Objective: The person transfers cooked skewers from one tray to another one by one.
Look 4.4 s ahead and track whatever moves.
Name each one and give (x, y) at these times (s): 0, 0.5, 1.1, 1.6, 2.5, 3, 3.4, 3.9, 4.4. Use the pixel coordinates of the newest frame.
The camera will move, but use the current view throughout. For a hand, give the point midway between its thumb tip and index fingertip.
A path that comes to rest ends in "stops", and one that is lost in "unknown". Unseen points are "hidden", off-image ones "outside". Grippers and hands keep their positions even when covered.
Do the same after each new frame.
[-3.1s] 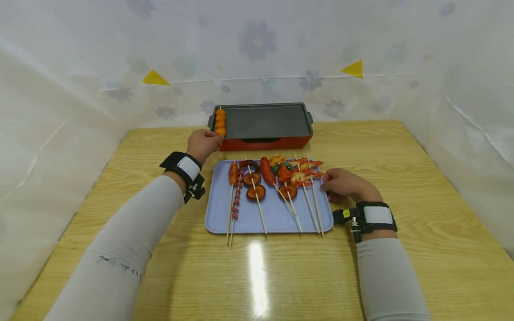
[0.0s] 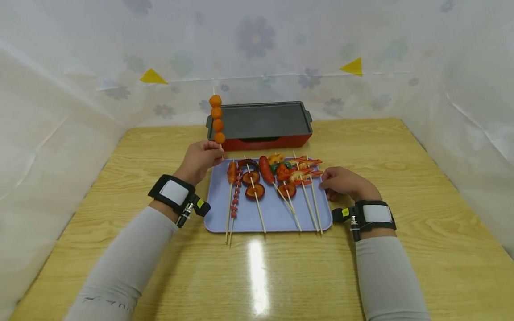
orange meatball skewer: (218, 120) (214, 133) (217, 161) (219, 178) (220, 183) (221, 185) (221, 185) (221, 185) hidden
left hand: (225, 149) (219, 166) (217, 192) (217, 208) (218, 209) (217, 208) (217, 201) (233, 185) (242, 160)

